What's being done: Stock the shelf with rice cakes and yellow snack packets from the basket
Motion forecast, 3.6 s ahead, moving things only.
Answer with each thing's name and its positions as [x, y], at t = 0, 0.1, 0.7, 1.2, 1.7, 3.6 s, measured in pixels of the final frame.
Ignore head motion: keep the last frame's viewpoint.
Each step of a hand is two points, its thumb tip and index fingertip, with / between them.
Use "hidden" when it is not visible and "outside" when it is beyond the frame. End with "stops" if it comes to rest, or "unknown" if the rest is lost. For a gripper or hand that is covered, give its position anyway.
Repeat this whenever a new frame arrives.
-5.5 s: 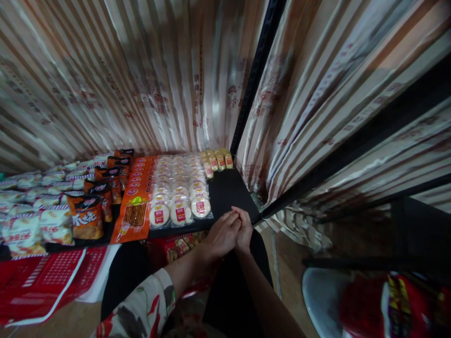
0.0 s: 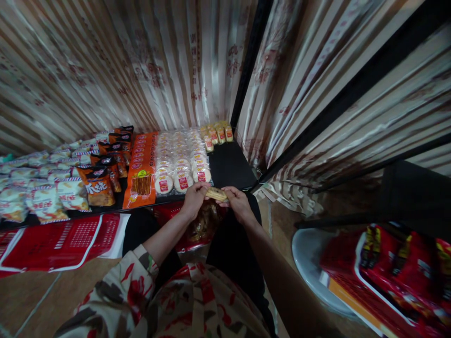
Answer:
small yellow snack packet: [216, 195] [217, 193] [227, 186] [227, 177] [228, 177] [223, 140]
left hand: [207, 187]/[212, 185] [209, 185]/[213, 184] [220, 182]/[218, 180] [218, 177]/[218, 179] [222, 182]/[224, 182] [222, 144]/[224, 143]
right hand: [223, 188]/[222, 190] [224, 188]/[223, 190] [234, 178]/[229, 183] [239, 166]/[233, 171] [235, 173]/[234, 170] [226, 147]/[228, 141]

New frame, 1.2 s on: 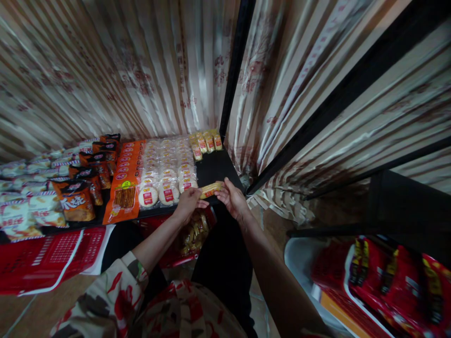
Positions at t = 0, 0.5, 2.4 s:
small yellow snack packet: [211, 190] [213, 190] [210, 149]
left hand: [202, 189]/[202, 192] [207, 194]/[209, 195] [208, 154]/[211, 153]
right hand: [224, 178]/[218, 183] [219, 185]/[219, 182] [213, 157]/[216, 150]

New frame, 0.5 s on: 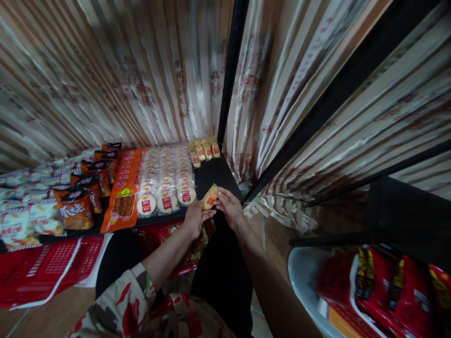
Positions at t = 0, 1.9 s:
small yellow snack packet: [211, 197] [208, 157]
left hand: [204, 202]/[206, 202] [206, 162]/[209, 160]
right hand: [216, 193]/[217, 190] [211, 164]/[214, 157]

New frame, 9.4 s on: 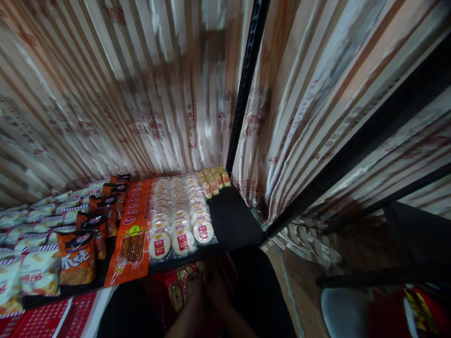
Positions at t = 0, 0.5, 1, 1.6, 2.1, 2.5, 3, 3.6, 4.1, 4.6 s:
small yellow snack packet: hidden [204, 272] [214, 272] [218, 266] [217, 255] [220, 250] [225, 240] [234, 227] [233, 227] [239, 224]

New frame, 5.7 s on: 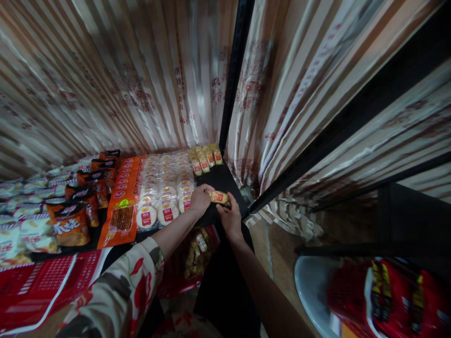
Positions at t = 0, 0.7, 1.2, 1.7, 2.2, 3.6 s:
small yellow snack packet: [218, 197] [219, 194] [219, 184] [218, 171] [215, 162] [213, 160]
left hand: [207, 192]/[214, 191] [212, 186]/[217, 183] [210, 181]/[210, 173] [214, 177]/[217, 172] [212, 178]/[211, 168] [214, 172]/[218, 169]
right hand: [219, 204]/[227, 192] [219, 199]/[220, 188] [218, 189]/[221, 182] [218, 176]/[222, 171] [216, 167]/[221, 161] [216, 167]/[216, 164]

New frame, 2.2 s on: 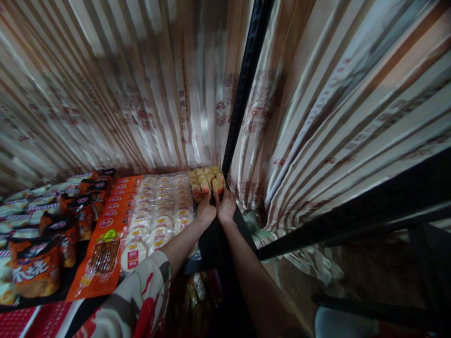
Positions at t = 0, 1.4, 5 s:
left hand: [212, 207]/[212, 195] [215, 201]/[220, 197] [182, 277]/[187, 283]
right hand: [217, 194]/[223, 187] [217, 194]/[217, 190] [189, 284]/[188, 274]

